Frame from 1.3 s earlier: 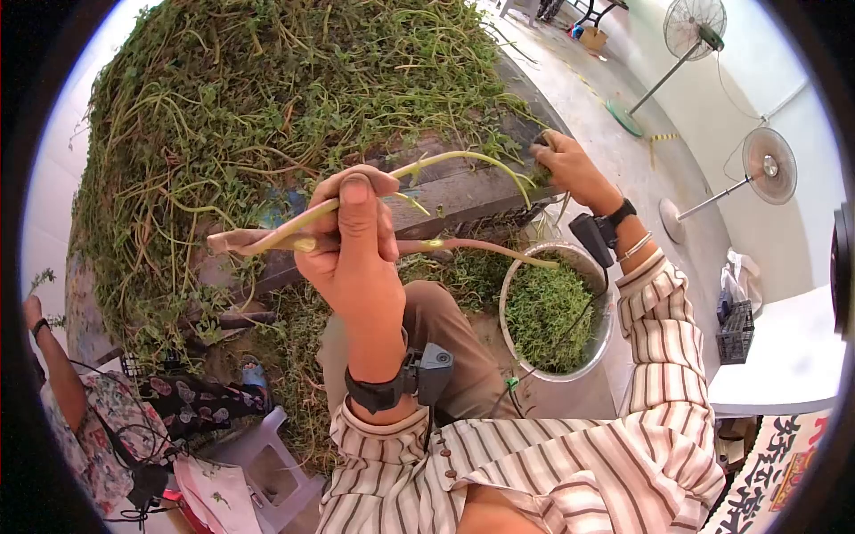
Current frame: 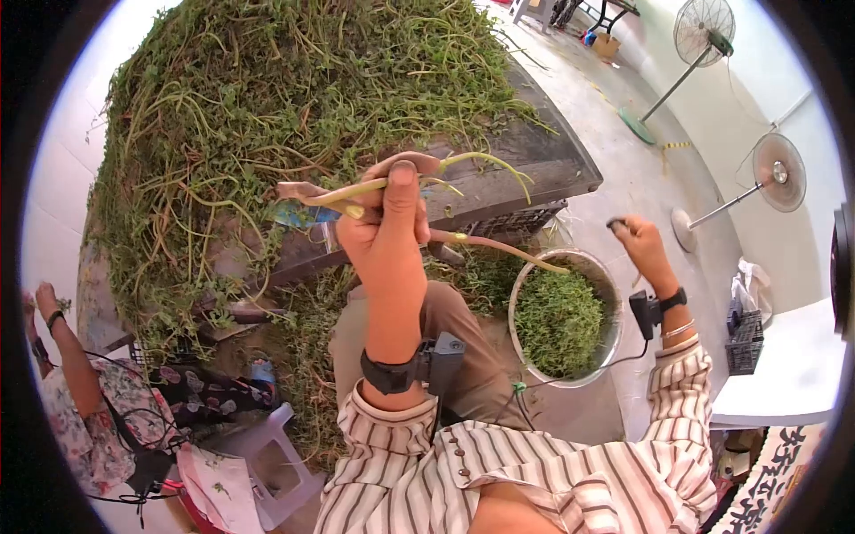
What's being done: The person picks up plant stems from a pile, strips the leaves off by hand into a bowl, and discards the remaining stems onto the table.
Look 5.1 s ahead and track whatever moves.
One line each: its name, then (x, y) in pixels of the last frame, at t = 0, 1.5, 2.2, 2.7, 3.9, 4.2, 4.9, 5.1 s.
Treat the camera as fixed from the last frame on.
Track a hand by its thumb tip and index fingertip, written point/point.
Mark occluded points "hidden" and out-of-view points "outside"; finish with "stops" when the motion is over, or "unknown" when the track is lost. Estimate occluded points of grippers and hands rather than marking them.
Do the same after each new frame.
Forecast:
bunch of thick stripped stems: (381, 194) (423, 172) (460, 178) (459, 180) (499, 222) (509, 225) (540, 226) (545, 230)
thin green plant stem: hidden (651, 137) (526, 169) (492, 204) (525, 223) (532, 227) (560, 231) (560, 233)
left hand: (403, 167)/(422, 165) (460, 170)/(469, 184) (486, 167)/(495, 161) (484, 171)/(493, 160) (454, 172)/(478, 197) (465, 175)/(488, 202) (520, 196)/(527, 202) (530, 212)/(529, 209)
right hand: (615, 227)/(615, 228) (650, 124)/(643, 137) (528, 189)/(513, 201) (496, 221)/(487, 225) (531, 242)/(538, 226) (537, 246)/(543, 227) (560, 255)/(567, 239) (562, 253)/(576, 239)

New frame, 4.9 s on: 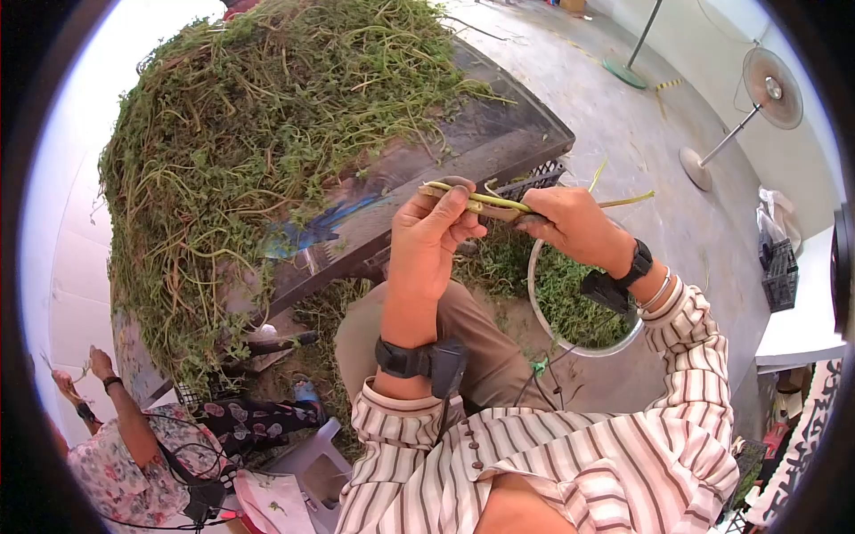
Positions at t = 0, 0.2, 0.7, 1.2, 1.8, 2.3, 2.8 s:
bunch of thick stripped stems: (492, 206) (499, 209) (497, 222) (512, 211) (425, 194) (470, 203) hidden
thin green plant stem: (514, 206) (516, 208) (507, 220) (535, 204) (597, 229) (584, 131) hidden
left hand: (452, 184)/(466, 186) (473, 195)/(474, 192) (481, 214)/(477, 209) (474, 197)/(486, 205) (423, 187)/(431, 185) (490, 202)/(488, 201) (504, 224)/(494, 191)
right hand: (528, 230)/(531, 211) (527, 228)/(540, 209) (526, 230)/(542, 219) (553, 223)/(553, 209) (592, 236)/(593, 249) (583, 134)/(588, 136) (603, 142)/(598, 137)

